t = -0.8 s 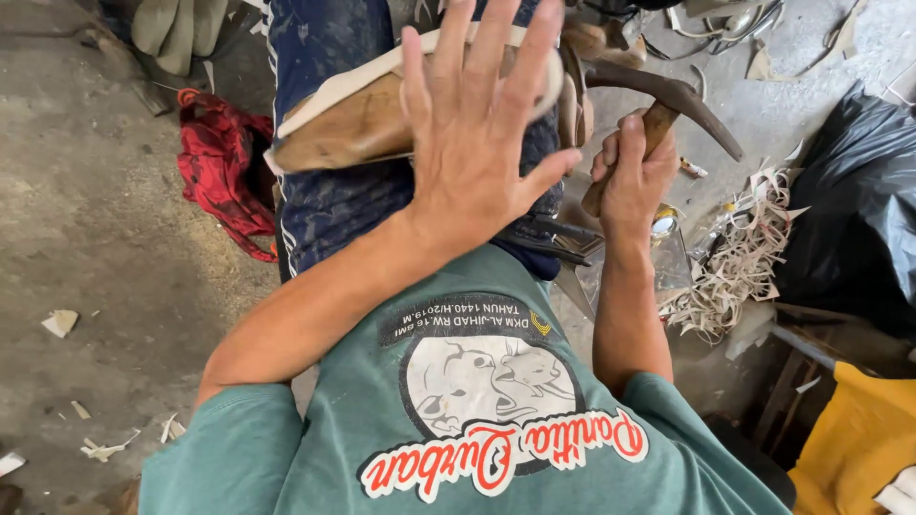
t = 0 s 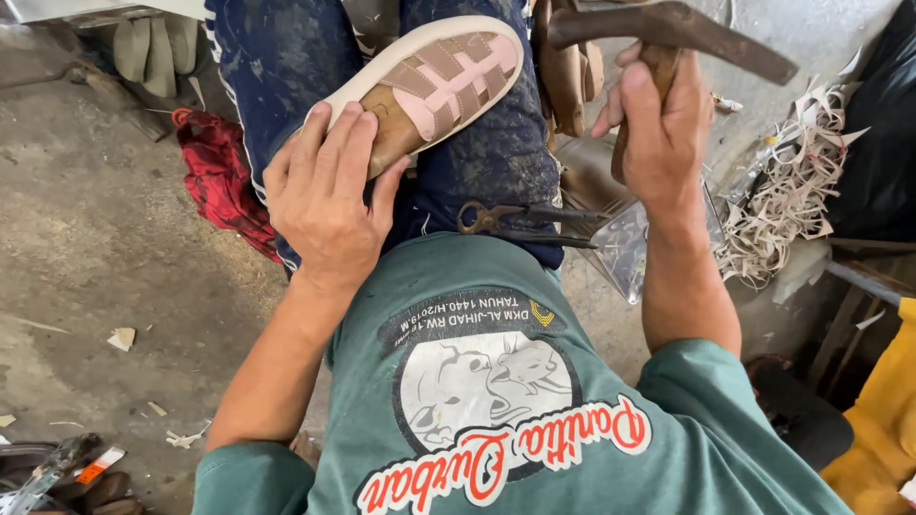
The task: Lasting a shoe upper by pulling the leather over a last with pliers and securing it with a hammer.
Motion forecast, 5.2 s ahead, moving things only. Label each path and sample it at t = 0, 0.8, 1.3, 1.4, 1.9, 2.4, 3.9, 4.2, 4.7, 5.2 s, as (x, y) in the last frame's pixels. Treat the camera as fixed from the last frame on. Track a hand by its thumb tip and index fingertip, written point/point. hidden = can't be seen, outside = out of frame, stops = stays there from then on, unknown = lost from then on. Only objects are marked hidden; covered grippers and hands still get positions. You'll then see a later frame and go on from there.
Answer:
pink and brown shoe on a wooden last: (412, 97) (416, 101) (420, 127) (418, 133) (408, 125) (407, 126) (394, 115) (393, 127) (393, 120) (395, 113)
cobbler's hammer with wooden handle: (655, 54) (657, 22) (654, 26) (661, 21) (557, 7) (586, 128) (440, 125) (441, 132) stops
left hand: (405, 157)/(370, 121) (411, 163)/(382, 128) (391, 185)/(393, 160) (388, 187)/(400, 166) (424, 192)/(383, 135) (451, 158)/(344, 67) (446, 160)/(339, 90) (441, 161)/(338, 92) (427, 150)/(336, 87) (440, 153)/(338, 90)
right hand: (641, 66)/(618, 62) outside/(587, 15) (632, 23)/(622, 55) (625, 13)/(623, 62) (526, 15)/(575, 20) (545, 120)/(531, 87) (376, 131)/(384, 99) (374, 133)/(377, 99) (386, 136)/(394, 94) (380, 130)/(385, 95)

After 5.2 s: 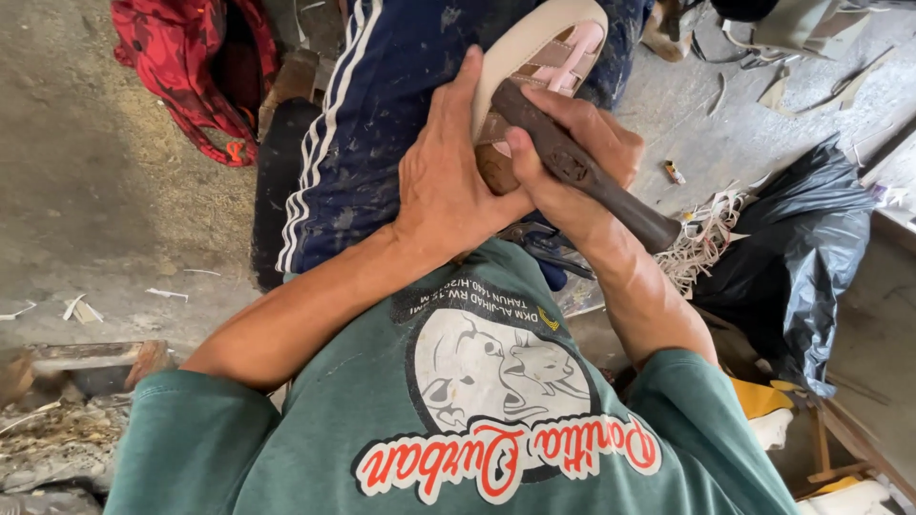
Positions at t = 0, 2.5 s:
pink and brown shoe on a wooden last: (518, 109) (478, 64)
left hand: (542, 171)/(467, 51) (431, 30)/outside
right hand: (510, 128)/(528, 93) outside

